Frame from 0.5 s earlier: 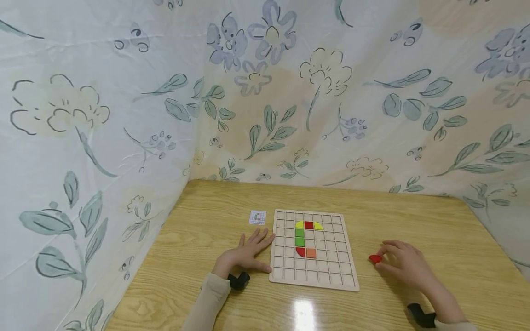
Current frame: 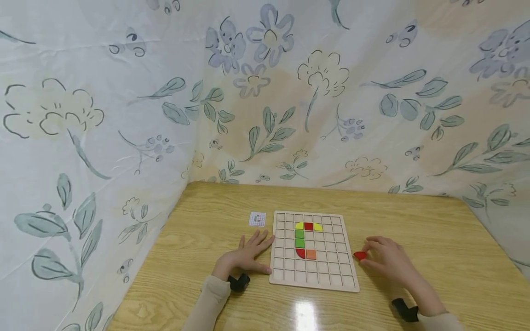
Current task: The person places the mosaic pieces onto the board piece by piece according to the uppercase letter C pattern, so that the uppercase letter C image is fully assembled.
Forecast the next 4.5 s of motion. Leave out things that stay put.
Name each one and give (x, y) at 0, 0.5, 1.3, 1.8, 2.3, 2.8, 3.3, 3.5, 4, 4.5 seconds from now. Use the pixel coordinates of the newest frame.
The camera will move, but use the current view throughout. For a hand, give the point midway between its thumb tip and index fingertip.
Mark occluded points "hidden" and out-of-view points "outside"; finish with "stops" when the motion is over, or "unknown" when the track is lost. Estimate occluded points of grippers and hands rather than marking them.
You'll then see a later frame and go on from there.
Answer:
red quarter-circle mosaic piece: (360, 256) (346, 254) (329, 252) (328, 250) (327, 252) stops
right hand: (364, 259) (351, 258) (335, 256) (333, 254) (333, 256) (331, 256) (330, 251) (328, 253) stops

